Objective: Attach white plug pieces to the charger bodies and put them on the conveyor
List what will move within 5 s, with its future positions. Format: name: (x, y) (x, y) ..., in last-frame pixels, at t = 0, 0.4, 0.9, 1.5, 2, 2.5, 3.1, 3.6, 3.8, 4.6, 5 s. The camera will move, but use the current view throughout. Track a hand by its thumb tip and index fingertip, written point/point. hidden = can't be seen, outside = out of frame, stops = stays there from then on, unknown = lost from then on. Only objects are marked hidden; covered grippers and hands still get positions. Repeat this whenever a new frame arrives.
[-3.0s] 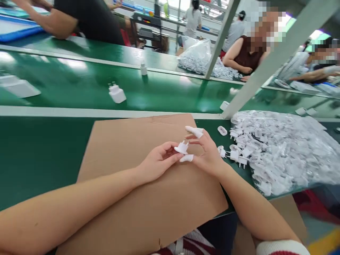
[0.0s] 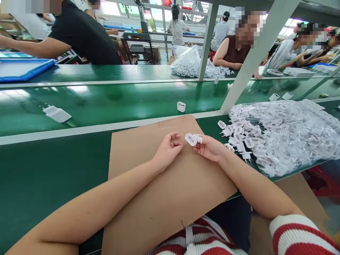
white charger body: (181, 107) (181, 107) (188, 128) (160, 149) (158, 151) (159, 153) (162, 156) (166, 150) (165, 148) (156, 154) (180, 144)
white two-pin plug piece: (191, 140) (188, 142) (202, 132) (172, 146) (171, 148) (171, 149) (173, 151) (176, 145) (176, 145) (165, 154) (181, 140)
left hand: (182, 145)/(178, 134) (175, 115)/(172, 100) (185, 133)/(182, 127) (188, 152)/(185, 150) (187, 151)/(185, 151) (187, 150)/(184, 153) (188, 152)/(182, 156) (186, 152)/(187, 139) (180, 145)/(189, 137) (173, 146)/(188, 143) (181, 150)/(186, 142)
right hand: (191, 139)/(189, 135) (189, 141)/(186, 138) (196, 134)/(200, 124) (188, 145)/(181, 142) (188, 145)/(179, 143) (188, 143)/(182, 144) (188, 147)/(181, 146) (188, 147)/(184, 139) (187, 147)/(184, 139) (188, 153)/(181, 146) (185, 150)/(185, 138)

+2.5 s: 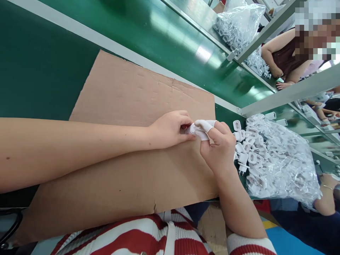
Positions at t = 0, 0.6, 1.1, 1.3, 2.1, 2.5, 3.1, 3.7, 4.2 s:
white charger body: (189, 130) (190, 135) (207, 133) (222, 134) (220, 143) (229, 135) (177, 52) (162, 42) (162, 42)
white two-pin plug piece: (194, 128) (195, 132) (209, 129) (218, 131) (218, 146) (225, 128) (180, 47) (162, 28) (162, 28)
white two-pin plug piece: hidden hidden hidden hidden hidden hidden (231, 126) (209, 127) (195, 125)
left hand: (199, 136)/(191, 135) (198, 138)/(188, 138) (201, 138)/(205, 124) (205, 128)/(213, 123) (199, 127)/(216, 131) (198, 134)/(207, 127) (175, 58)/(173, 49) (188, 116)/(186, 96) (187, 112)/(186, 96)
right hand: (205, 129)/(197, 126) (202, 132)/(194, 127) (203, 133)/(206, 122) (205, 134)/(209, 123) (208, 144)/(213, 134) (203, 137)/(212, 123) (234, 132)/(231, 123) (208, 125)/(208, 120) (206, 126)/(204, 117)

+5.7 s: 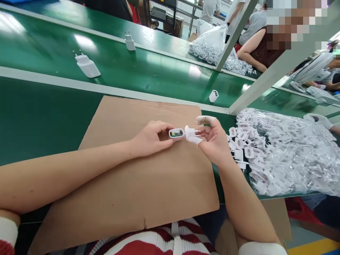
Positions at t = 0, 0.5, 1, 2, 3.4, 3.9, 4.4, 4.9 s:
white charger body: (176, 133) (151, 136) (147, 139) (149, 82) (16, 53) stops
white two-pin plug piece: (190, 132) (166, 136) (163, 137) (148, 75) (13, 41) stops
white charger body: (214, 96) (214, 96) (214, 96) (214, 96) (177, 144) (175, 144) (170, 144) (164, 145)
white two-pin plug piece: hidden hidden hidden hidden (162, 138) (161, 139) (159, 142) (146, 152)
left hand: (177, 140)/(178, 133) (180, 145)/(180, 143) (180, 145)/(177, 144) (160, 83)/(148, 78) (183, 149)/(177, 148) (183, 148)/(179, 147) (184, 147)/(178, 148) (185, 149)/(187, 134)
right hand: (188, 138)/(196, 120) (182, 137)/(174, 130) (182, 137)/(174, 132) (219, 148)/(207, 141) (186, 141)/(180, 135) (185, 141)/(178, 136) (187, 142)/(181, 137) (187, 142)/(182, 136)

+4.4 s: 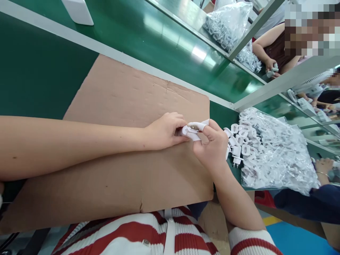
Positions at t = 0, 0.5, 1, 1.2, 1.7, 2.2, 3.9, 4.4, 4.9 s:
white charger body: (181, 132) (182, 137) (197, 150) (204, 149) (148, 32) outside stops
white two-pin plug piece: (187, 130) hidden hidden hidden (157, 13) hidden hidden hidden hidden
white two-pin plug piece: hidden hidden hidden hidden hidden hidden hidden (216, 118) (200, 114)
left hand: (191, 137)/(183, 136) (192, 139)/(194, 123) (183, 136)/(188, 128) (189, 138)/(190, 128) (154, 47)/(149, 44) (185, 96)/(186, 88) (182, 121)/(185, 122) stops
right hand: (196, 132)/(190, 126) (195, 132)/(191, 125) (196, 135)/(195, 131) (193, 134)/(193, 131) (196, 127)/(202, 112) (201, 123)/(205, 111) unknown

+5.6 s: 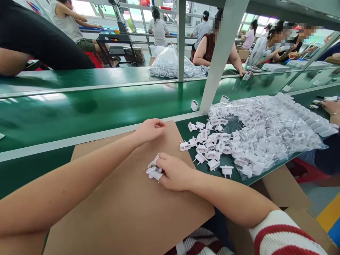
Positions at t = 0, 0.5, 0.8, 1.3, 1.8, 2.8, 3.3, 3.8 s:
white charger body: (194, 106) (188, 105) (168, 116) (149, 165) (137, 171) (138, 172) (141, 171) (142, 171)
white two-pin plug piece: (154, 172) (155, 178) (165, 153) (160, 154) (152, 164) (153, 164) (155, 162) (155, 162)
left hand: (165, 129)/(165, 128) (192, 108)/(187, 106) (171, 121)/(168, 110) (159, 169)/(160, 161) (157, 170)/(158, 166) (156, 171)/(158, 169) (154, 184)/(159, 167) (142, 172)/(157, 162)
right hand: (156, 176)/(156, 175) (161, 180)/(155, 179) (165, 153)/(160, 144) (158, 155)/(158, 149) (154, 162)/(148, 161) (158, 161)/(153, 160) (155, 170)/(151, 159) (156, 168)/(151, 160)

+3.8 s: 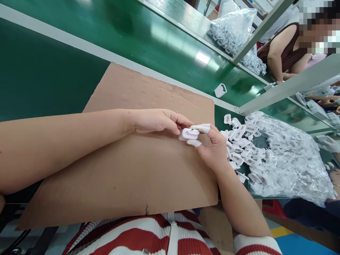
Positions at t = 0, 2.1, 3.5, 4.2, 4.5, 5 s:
white charger body: (184, 135) (103, 17) stops
white two-pin plug piece: (191, 133) outside stops
white charger body: (220, 90) (196, 79) (184, 133) (201, 131) (203, 132) (204, 131)
white two-pin plug piece: hidden (210, 132) (191, 131) (194, 128) stops
left hand: (186, 137)/(198, 135) (194, 87)/(195, 77) (196, 139)/(189, 138) (196, 135)/(196, 130) (192, 135)/(200, 121) (191, 133)/(190, 129)
right hand: (190, 139)/(191, 129) (208, 136)/(210, 124) (197, 132)/(191, 126) (199, 135)/(197, 132) (197, 134)/(196, 127) (199, 135)/(198, 127)

